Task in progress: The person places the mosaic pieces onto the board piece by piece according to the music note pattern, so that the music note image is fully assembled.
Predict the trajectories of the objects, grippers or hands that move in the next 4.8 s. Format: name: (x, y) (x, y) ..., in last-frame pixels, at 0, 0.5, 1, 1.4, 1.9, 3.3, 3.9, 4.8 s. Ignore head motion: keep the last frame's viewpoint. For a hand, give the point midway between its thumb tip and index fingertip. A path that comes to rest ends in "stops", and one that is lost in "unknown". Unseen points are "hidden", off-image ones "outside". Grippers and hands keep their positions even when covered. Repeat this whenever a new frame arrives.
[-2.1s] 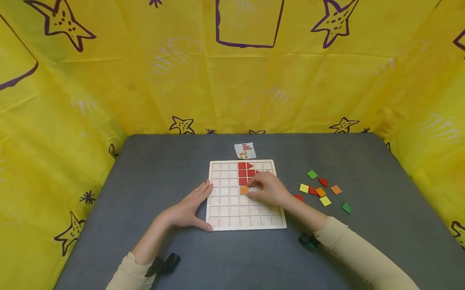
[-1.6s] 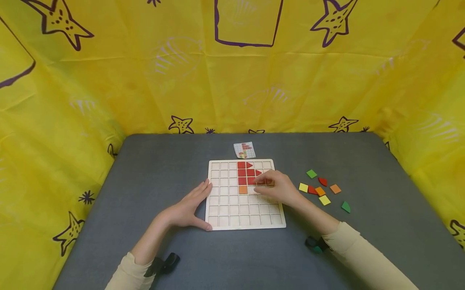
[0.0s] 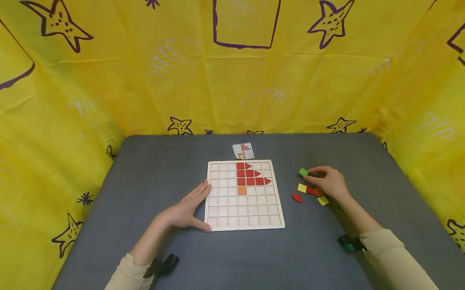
light green square tile: (303, 172) (276, 178) (249, 197) (242, 200) stops
orange square tile: (318, 192) (318, 192) (318, 192) (318, 192) (318, 192) (315, 190) (281, 188) (244, 208)
right hand: (305, 176) (277, 182) (250, 200) (244, 202) (258, 195) (316, 194) (281, 192) (244, 212)

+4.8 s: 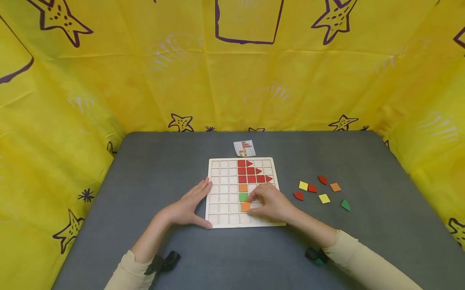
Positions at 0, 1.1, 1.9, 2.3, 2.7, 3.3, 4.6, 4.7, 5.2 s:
red quarter-circle tile: (299, 196) (299, 196) (296, 195) (295, 195) (293, 193) (263, 201) (244, 218) stops
right hand: (245, 209) (284, 199) (294, 198) (293, 198) (289, 196) (260, 204) (265, 197) (275, 192) (303, 188)

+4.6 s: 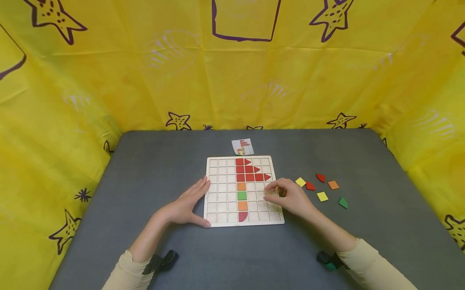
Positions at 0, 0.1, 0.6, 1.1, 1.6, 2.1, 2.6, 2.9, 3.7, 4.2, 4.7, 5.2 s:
yellow square tile: (300, 182) (300, 182) (300, 182) (300, 182) (282, 180) (252, 189) (233, 205) stops
right hand: (263, 196) (273, 191) (302, 186) (302, 186) (284, 184) (252, 193) (233, 208) (233, 209) (266, 192) (304, 191) (323, 199) (316, 197)

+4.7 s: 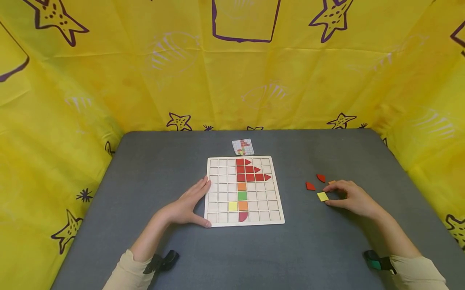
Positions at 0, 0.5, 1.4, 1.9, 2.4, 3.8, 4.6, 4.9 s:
yellow square tile: (323, 197) (314, 194) (254, 202) (235, 215) stops
right hand: (324, 199) (316, 197) (254, 206) (235, 219) (233, 220) (300, 189) (333, 186) (327, 186)

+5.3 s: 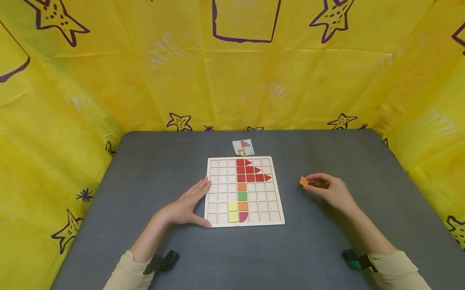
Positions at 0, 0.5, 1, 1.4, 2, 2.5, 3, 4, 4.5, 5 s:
orange square tile: (304, 182) (268, 187) (238, 198) (225, 206) stops
dark green quarter-circle tile: (344, 203) (344, 203) (344, 203) (344, 203) (344, 203) (344, 203) (343, 202) (340, 200) (322, 196) (320, 196)
right hand: (304, 185) (266, 190) (236, 201) (223, 208) (221, 208) (255, 196) (301, 192) (338, 202) (317, 199) (320, 199)

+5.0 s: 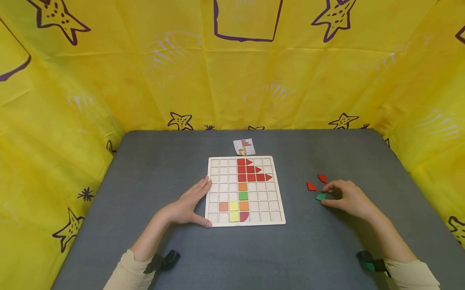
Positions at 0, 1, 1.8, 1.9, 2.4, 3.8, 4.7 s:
dark green quarter-circle tile: (321, 197) (314, 195) (279, 191) (269, 193) (233, 213) (224, 217) (224, 217)
right hand: (321, 199) (315, 199) (281, 195) (271, 198) (234, 216) (231, 214) (306, 187)

